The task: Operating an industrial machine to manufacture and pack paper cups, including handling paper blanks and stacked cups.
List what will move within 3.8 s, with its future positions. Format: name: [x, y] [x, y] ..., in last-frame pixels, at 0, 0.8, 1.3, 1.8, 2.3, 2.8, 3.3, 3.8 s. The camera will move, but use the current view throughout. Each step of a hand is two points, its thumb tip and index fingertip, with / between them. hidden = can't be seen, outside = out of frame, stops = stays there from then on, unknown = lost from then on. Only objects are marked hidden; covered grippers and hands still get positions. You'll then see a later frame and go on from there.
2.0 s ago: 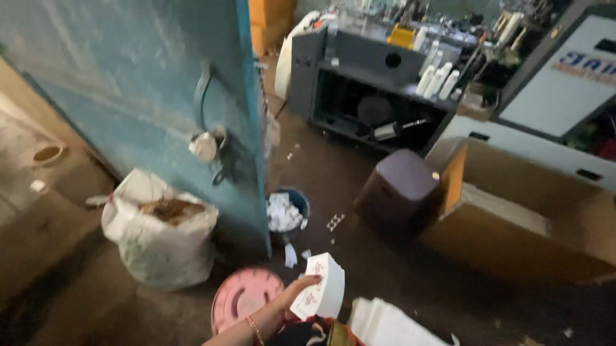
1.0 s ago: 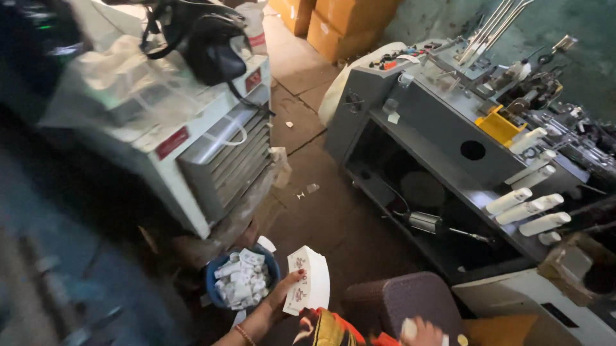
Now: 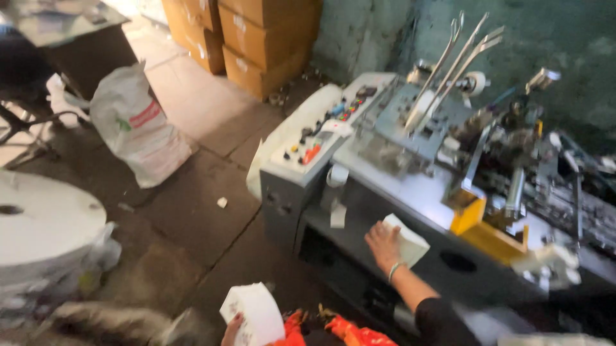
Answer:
thick stack of printed cup blanks: [253, 315] [352, 180] [403, 167] [436, 183] [434, 175] [446, 178] stops
stack of white cup blanks: [404, 241] [390, 213] [389, 207] [389, 207] [389, 207] [389, 207] hidden hidden
plastic bottle with purple cap and blue nozzle: hidden [476, 105] [476, 105] [476, 105] [476, 105] [476, 105] [480, 116] [507, 113]
left hand: [251, 307]/[261, 297] [355, 173]/[356, 165] [408, 161]/[406, 150] [426, 190]/[424, 182] [389, 173]/[388, 181] [463, 133]/[460, 139] [487, 123]/[481, 115] [508, 115]/[506, 114]
right hand: [378, 243]/[368, 230] [375, 210]/[374, 211] [415, 168]/[419, 165] [436, 193]/[446, 179] [436, 185]/[445, 180] [400, 189]/[401, 188] [396, 201]/[399, 204] [397, 202]/[400, 203]

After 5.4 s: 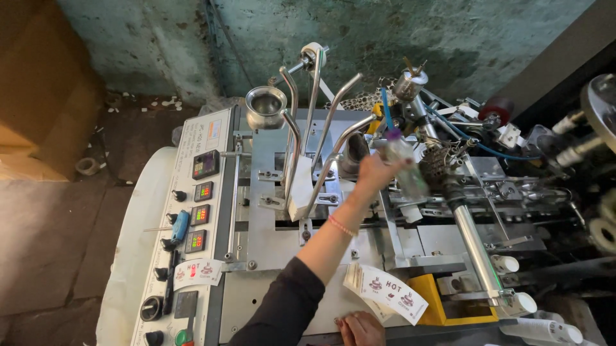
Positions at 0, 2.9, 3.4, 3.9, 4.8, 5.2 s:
plastic bottle with purple cap and blue nozzle: [405, 167] [365, 161] stops
right hand: [341, 320]/[348, 323] outside [381, 294]/[384, 278] [389, 300]/[396, 287] outside [328, 345]/outside

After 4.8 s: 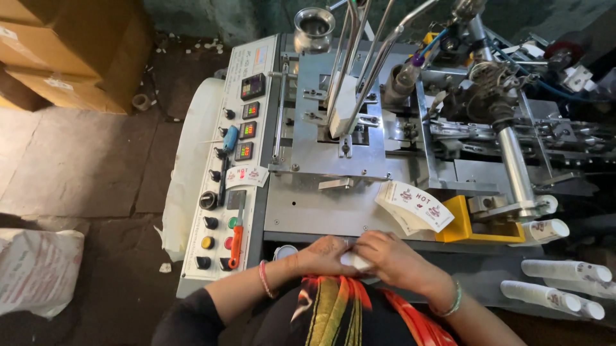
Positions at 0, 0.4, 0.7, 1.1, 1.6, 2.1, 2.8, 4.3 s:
small stack of printed cup blanks: [354, 259] [349, 260] [354, 237] [345, 228] [341, 223] stops
thin bundle of printed cup blanks: hidden hidden hidden hidden [369, 250] [351, 261] [345, 217] hidden
left hand: [359, 277]/[360, 255] [351, 270]/[341, 261] [353, 234]/[355, 242] [333, 222]/[331, 215] [360, 263]/[363, 260] [359, 284]/[356, 263] [346, 230]/[345, 230] [356, 283]/[357, 269]
right hand: [368, 269]/[360, 252] [349, 246]/[362, 257] [363, 246]/[366, 222] [410, 215]/[412, 198] [374, 269]/[374, 254] [369, 273]/[361, 260] [355, 218]/[360, 215] [369, 275]/[369, 271]

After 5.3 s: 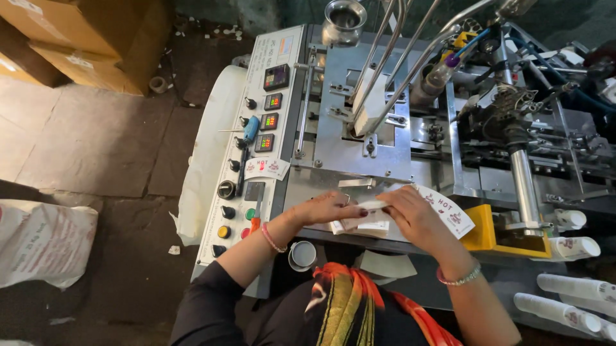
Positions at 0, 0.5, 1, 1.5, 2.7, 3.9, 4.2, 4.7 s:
thin bundle of printed cup blanks: [370, 209] [365, 221] hidden hidden hidden hidden hidden hidden
thin bundle of printed cup blanks: hidden hidden [402, 235] [376, 273] [359, 221] hidden hidden hidden
left hand: [364, 215]/[352, 220] [358, 233]/[343, 213] [379, 247]/[379, 249] [374, 289]/[370, 276] [363, 231]/[354, 214] [383, 227]/[386, 237] [380, 227]/[388, 237] [383, 231]/[390, 230]
right hand: [377, 216]/[376, 202] [421, 218]/[424, 207] [409, 250]/[415, 244] [386, 281]/[384, 274] [369, 227]/[368, 214] [406, 261]/[415, 250] [405, 263]/[415, 251] [397, 258]/[405, 246]

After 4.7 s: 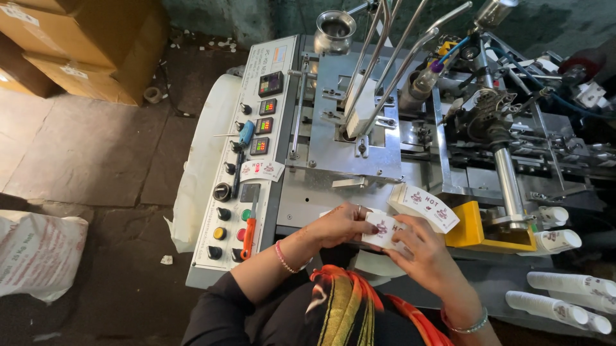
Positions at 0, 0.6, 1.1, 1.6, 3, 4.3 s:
small stack of printed cup blanks: hidden hidden [353, 219] [353, 219] [359, 225] [348, 132]
thin bundle of printed cup blanks: [384, 231] [384, 227] [373, 257] [367, 253] hidden hidden
left hand: [375, 228]/[381, 228] [371, 226]/[377, 224] [369, 265]/[366, 252] [368, 269]/[364, 247] [350, 233]/[359, 205] [376, 185]/[374, 136]
right hand: [388, 253]/[396, 241] [390, 249]/[407, 249] [389, 253]/[381, 246] [371, 260]/[371, 247] [367, 238]/[366, 207] [354, 194]/[354, 186]

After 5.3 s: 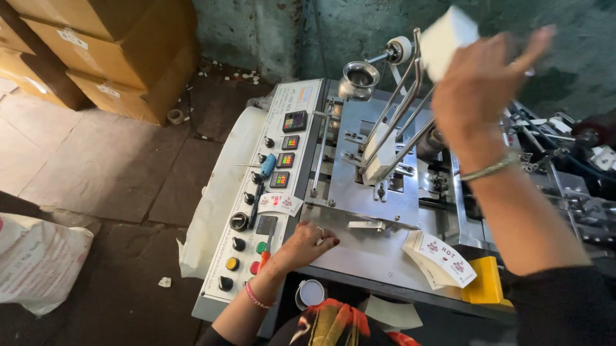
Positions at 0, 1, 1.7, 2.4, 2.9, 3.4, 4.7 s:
small stack of printed cup blanks: [449, 43] [388, 135] [388, 141] stops
thin bundle of printed cup blanks: hidden hidden hidden hidden [378, 278] [360, 269] [362, 264]
left hand: [336, 241]/[333, 238] [379, 171]/[377, 172] [377, 277]/[374, 278] [388, 306]/[394, 283] [376, 290]/[378, 284] [350, 259]/[348, 252] [378, 326]/[370, 307]
right hand: [460, 73]/[471, 65] [436, 262]/[441, 249] unknown

